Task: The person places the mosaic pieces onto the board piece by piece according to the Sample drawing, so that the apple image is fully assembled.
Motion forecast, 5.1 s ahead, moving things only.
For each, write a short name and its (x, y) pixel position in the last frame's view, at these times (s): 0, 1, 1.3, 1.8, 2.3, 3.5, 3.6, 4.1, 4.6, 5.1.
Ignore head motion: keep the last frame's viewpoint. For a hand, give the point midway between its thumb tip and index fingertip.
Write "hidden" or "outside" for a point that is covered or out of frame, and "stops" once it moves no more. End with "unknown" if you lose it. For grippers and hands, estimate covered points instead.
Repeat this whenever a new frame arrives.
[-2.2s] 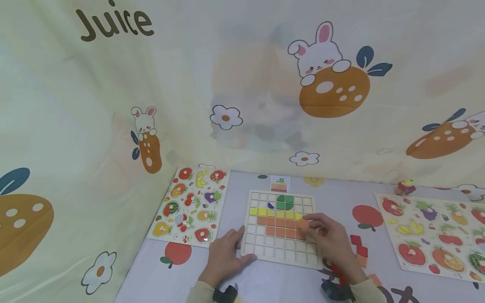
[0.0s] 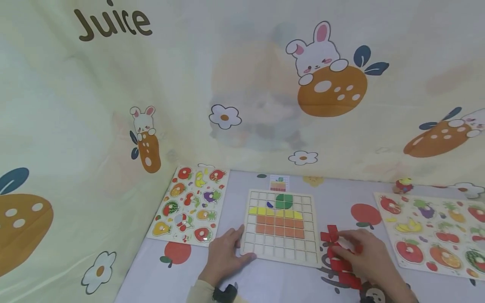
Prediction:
orange square mosaic tile: hidden (360, 257) (341, 235) (291, 213) (261, 216) (252, 219) stops
right hand: (338, 239) (361, 252) (344, 227) (297, 210) (266, 211) (258, 215) (262, 215) (335, 236) (354, 255) (355, 255)

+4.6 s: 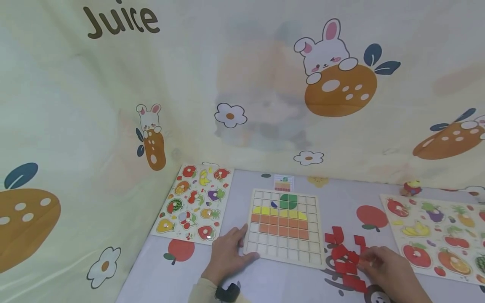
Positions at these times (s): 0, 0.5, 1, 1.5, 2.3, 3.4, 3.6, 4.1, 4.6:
orange square mosaic tile: (364, 262) (364, 263) (365, 265) (363, 240) (275, 217) (254, 226) stops
right hand: (359, 258) (360, 257) (361, 261) (365, 231) (281, 214) (263, 223) (264, 221) (264, 219) (268, 217)

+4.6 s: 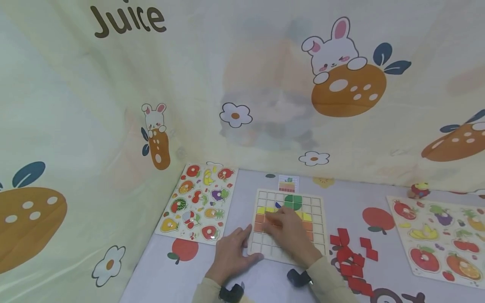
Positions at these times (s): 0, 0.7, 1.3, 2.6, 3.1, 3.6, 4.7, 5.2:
red square mosaic tile: (343, 233) (342, 233) (344, 229) (262, 234) (257, 237) stops
red square mosaic tile: (334, 240) (334, 240) (334, 240) (334, 240) (334, 240) (334, 240) (335, 240) (335, 227)
right hand: (272, 217) (344, 231) (345, 222) (268, 232) (264, 234) (265, 233) (335, 235) (336, 221)

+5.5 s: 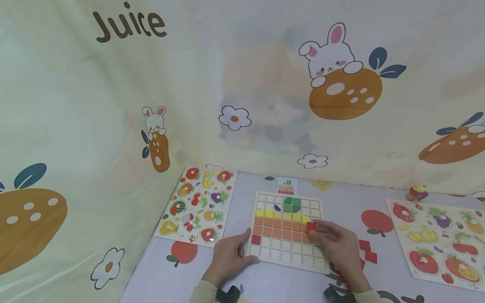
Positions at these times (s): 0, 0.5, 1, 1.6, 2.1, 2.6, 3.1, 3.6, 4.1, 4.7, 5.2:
red square mosaic tile: (311, 227) (280, 235) (268, 242) stops
red square mosaic tile: hidden (346, 256) (346, 256) (346, 256) (346, 256) hidden hidden hidden (344, 258) (346, 262) (349, 265)
right hand: (317, 222) (286, 233) (274, 240) (274, 238) (292, 233) (347, 241) (346, 241) (341, 253) (342, 256) (340, 262) (345, 266)

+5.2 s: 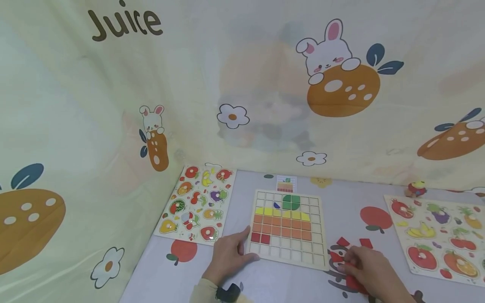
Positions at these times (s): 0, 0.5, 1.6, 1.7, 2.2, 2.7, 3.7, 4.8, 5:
red square mosaic tile: (348, 262) (347, 251) (288, 233) (282, 238) (274, 240) stops
right hand: (344, 262) (349, 240) (295, 231) (289, 235) (281, 238) (282, 237) (333, 253) (365, 265) (360, 261)

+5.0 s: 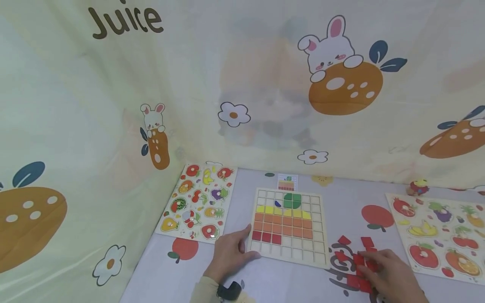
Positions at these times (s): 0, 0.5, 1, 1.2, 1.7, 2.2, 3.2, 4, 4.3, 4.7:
red square mosaic tile: (360, 261) (360, 259) (358, 245) (354, 228) (314, 227) (290, 243) (286, 240) stops
right hand: (361, 260) (359, 257) (359, 235) (358, 222) (320, 223) (294, 238) (293, 236) (316, 226) (359, 227) (366, 236)

